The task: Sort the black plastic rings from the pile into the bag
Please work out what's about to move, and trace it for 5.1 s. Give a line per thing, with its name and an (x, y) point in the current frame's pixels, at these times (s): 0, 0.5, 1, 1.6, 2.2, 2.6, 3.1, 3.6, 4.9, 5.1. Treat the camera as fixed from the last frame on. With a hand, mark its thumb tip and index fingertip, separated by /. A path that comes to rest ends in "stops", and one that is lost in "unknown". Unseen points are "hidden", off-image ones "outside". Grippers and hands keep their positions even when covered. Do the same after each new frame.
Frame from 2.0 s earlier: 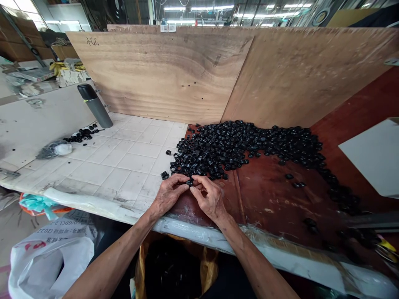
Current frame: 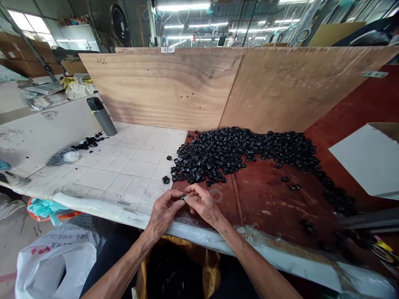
black plastic ring: (166, 179) (166, 179) (166, 179) (176, 185) (178, 189) hidden hidden hidden hidden hidden
black plastic ring: hidden hidden hidden (191, 200) (192, 204) (186, 191) (187, 191) (187, 193) (183, 192) (184, 189)
black plastic ring: hidden hidden (209, 183) (205, 185) (202, 185) (195, 186) (190, 190) hidden hidden hidden
left hand: (183, 201)/(183, 198) (181, 207)/(191, 202) (168, 195)/(165, 189) (174, 187)/(178, 184) (192, 208)/(193, 201) (188, 196)/(187, 190) (189, 196)/(186, 189) (190, 197)/(188, 190) (185, 195)/(182, 191) (187, 195)/(183, 190)
right hand: (186, 197)/(187, 199) (186, 197)/(189, 204) (208, 186)/(208, 182) (204, 188)/(203, 184) (200, 187)/(200, 185) (197, 189)/(193, 183) (192, 193)/(188, 187) (191, 191)/(190, 193) (190, 188)/(188, 198) (189, 193)/(190, 200)

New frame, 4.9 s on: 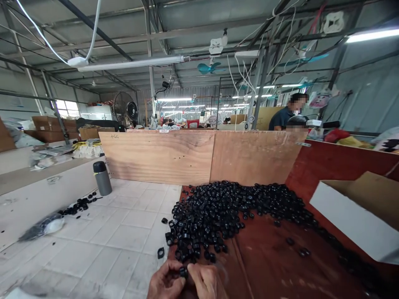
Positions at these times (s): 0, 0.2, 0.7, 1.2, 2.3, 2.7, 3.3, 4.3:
black plastic ring: (183, 272) (183, 266) (188, 272) (185, 268) outside outside hidden hidden
left hand: (185, 275)/(181, 269) (186, 276)/(182, 268) (189, 280)/(187, 269) (186, 274)/(185, 268) (183, 279)/(185, 273) (183, 283)/(188, 271) (186, 276)/(185, 267) (187, 280)/(188, 269)
right hand: (190, 264)/(189, 281) (189, 273)/(191, 285) (192, 268)/(192, 281) (191, 273)/(188, 271) (196, 270)/(201, 270) outside (193, 272)/(191, 266) (192, 265)/(190, 270)

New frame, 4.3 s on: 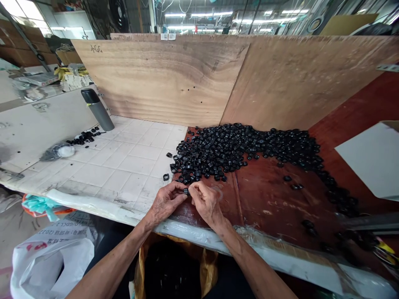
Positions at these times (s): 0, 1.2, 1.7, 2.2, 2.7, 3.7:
black plastic ring: hidden hidden hidden hidden (178, 182) (185, 186)

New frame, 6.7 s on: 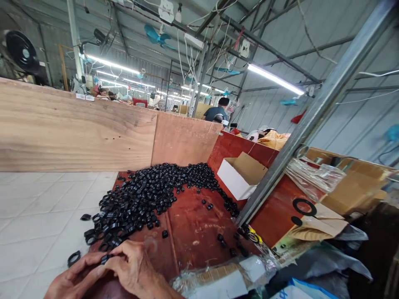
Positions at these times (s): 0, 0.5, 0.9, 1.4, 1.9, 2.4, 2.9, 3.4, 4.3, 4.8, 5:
black plastic ring: (105, 259) (109, 259) (109, 260) (102, 278) hidden hidden hidden hidden hidden hidden hidden
black plastic ring: (74, 258) (74, 258) (74, 258) (74, 258) (78, 261) (102, 263) (103, 265) (103, 268) (98, 277) (103, 266) (102, 268)
right hand: (109, 262)/(108, 256) (116, 258)/(112, 258) (116, 256)/(117, 275) (113, 269)/(116, 273) (126, 256)/(124, 254) (113, 265)/(111, 256) (112, 266)/(107, 263) (111, 264)/(110, 261) unknown

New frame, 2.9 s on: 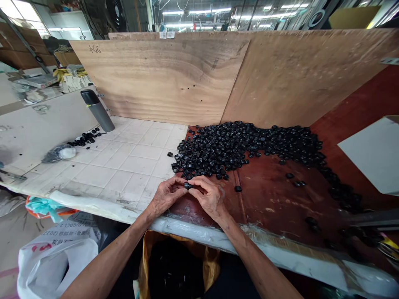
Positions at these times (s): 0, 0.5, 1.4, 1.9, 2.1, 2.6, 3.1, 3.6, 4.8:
black plastic ring: (187, 185) (187, 187) (184, 190) (187, 186) (186, 187) (186, 207) hidden hidden hidden
black plastic ring: (238, 189) (238, 189) (238, 189) (238, 189) (238, 189) (238, 189) (238, 189) (230, 175) (225, 177)
left hand: (188, 190)/(187, 184) (188, 190)/(189, 185) (186, 192)/(185, 187) (188, 191)/(189, 186) (188, 190)/(189, 186) (184, 211)/(185, 209) (182, 183)/(184, 179) (182, 186)/(184, 184) (184, 191)/(183, 186)

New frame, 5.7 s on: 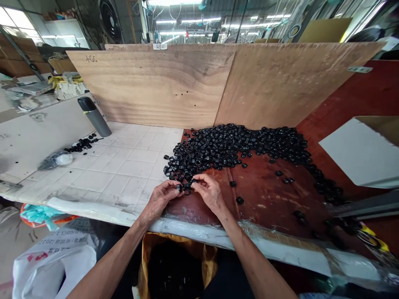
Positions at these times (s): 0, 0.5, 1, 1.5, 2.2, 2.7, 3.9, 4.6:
black plastic ring: (233, 184) (239, 193) (249, 206) (252, 220) stops
black plastic ring: (239, 200) (247, 212) (253, 220) (264, 223) stops
left hand: (180, 190)/(180, 185) (182, 193)/(181, 187) (184, 195)/(186, 192) (182, 194)/(182, 188) (181, 193)/(181, 189) (180, 200)/(180, 194) (186, 194)/(182, 188) (184, 190)/(184, 184)
right hand: (195, 184)/(194, 179) (186, 190)/(184, 189) (185, 188)/(187, 195) (184, 191)/(187, 196) (184, 193)/(185, 195) (182, 196)/(183, 201) (201, 187)/(195, 185) (193, 186)/(192, 181)

